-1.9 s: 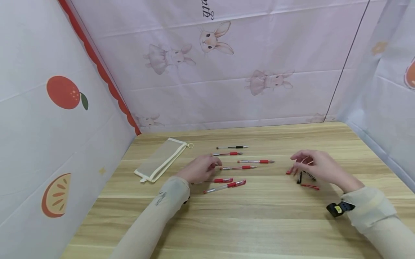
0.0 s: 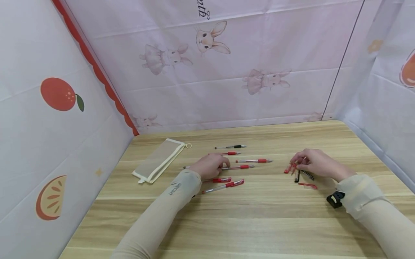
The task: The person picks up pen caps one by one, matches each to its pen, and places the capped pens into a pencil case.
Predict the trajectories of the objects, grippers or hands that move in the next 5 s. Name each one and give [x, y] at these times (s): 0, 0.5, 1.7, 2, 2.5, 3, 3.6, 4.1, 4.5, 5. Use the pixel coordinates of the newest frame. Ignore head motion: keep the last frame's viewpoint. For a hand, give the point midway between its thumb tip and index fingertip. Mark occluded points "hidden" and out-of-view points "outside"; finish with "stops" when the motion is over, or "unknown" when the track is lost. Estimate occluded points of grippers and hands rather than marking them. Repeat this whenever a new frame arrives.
red gel pen: [236, 168] [236, 167] [231, 167] [228, 167] [226, 165] [223, 166] [222, 167] [227, 167] [230, 168] [232, 169]
clear pen cap with red clip: [293, 169] [293, 169] [291, 168] [291, 168] [290, 168] [296, 166] [281, 164] [269, 167] [262, 168] [257, 169]
left hand: [222, 168] [223, 169] [217, 167] [215, 167] [214, 166] [211, 166] [208, 167] [213, 169] [215, 170] [217, 170]
right hand: [290, 165] [289, 165] [290, 166] [291, 167] [290, 167] [295, 166] [283, 165] [271, 167] [265, 169] [260, 170]

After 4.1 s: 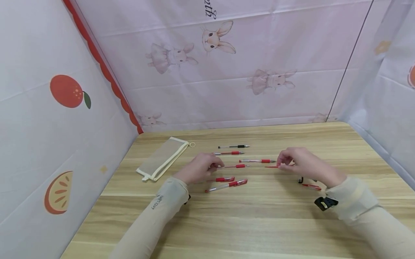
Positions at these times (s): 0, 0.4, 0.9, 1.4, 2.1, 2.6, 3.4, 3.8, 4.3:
clear pen cap with red clip: [273, 167] [266, 168] [261, 169] [257, 169] [253, 168] [252, 169] stops
left hand: [216, 168] [219, 169] [221, 170] stops
right hand: [275, 168] [268, 169] [264, 170] [259, 170] [255, 168] [254, 170] [251, 173] [250, 172] [256, 171]

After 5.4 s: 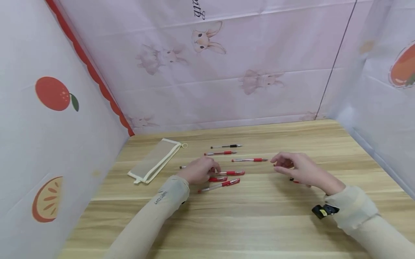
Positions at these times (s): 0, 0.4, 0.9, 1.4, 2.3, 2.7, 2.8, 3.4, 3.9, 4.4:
left hand: [214, 174] [214, 174] [213, 173] [216, 168] [228, 159] [232, 159] [233, 159] stops
right hand: [270, 166] [281, 167] [289, 169] [297, 172] [301, 182] [301, 183] stops

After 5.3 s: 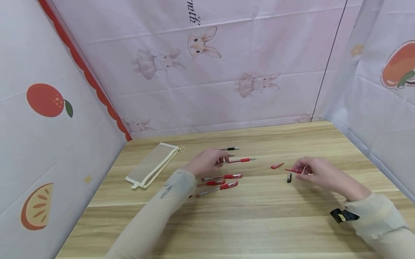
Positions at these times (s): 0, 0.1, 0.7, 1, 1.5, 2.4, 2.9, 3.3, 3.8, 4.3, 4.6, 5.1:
clear pen cap with red clip: [294, 171] [291, 169] [277, 163] [269, 163] [265, 163] [260, 164] [257, 165] stops
right hand: [290, 174] [288, 172] [273, 167] [267, 166] [262, 166] [258, 167] [255, 166] [254, 166] stops

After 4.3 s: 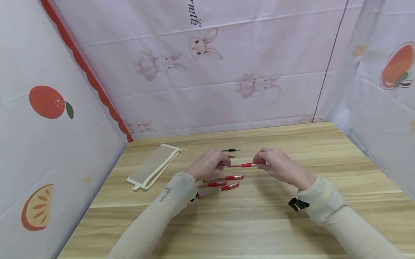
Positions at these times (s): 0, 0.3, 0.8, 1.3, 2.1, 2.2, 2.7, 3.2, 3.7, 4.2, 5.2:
red gel pen: [238, 165] [238, 167] [239, 167] [237, 168] [235, 169] [235, 169] [233, 171] stops
clear pen cap with red clip: [255, 165] [255, 166] [256, 167] [255, 168] [254, 168] [252, 169] [250, 170] stops
left hand: [223, 166] [223, 168] [225, 169] [223, 169] [220, 169] [220, 170] [219, 171] [218, 172] [218, 173] [212, 164] [206, 157]
right hand: [253, 166] [252, 167] [254, 168] [253, 169] [257, 169] [258, 169] [266, 167] [274, 164] [278, 163] [279, 164] [277, 168]

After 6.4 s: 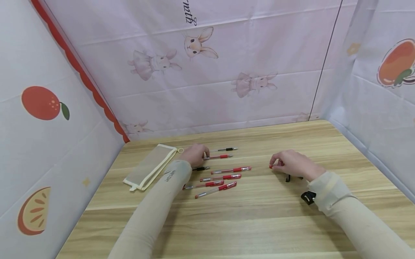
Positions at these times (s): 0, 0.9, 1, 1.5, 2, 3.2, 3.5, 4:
clear pen cap with red clip: [274, 165] [276, 162] [276, 163] [274, 161] [271, 160] [268, 160] [263, 159] [256, 159]
right hand: [268, 168] [268, 168] [268, 168] [268, 167] [267, 166] [265, 163] [261, 162] [256, 162]

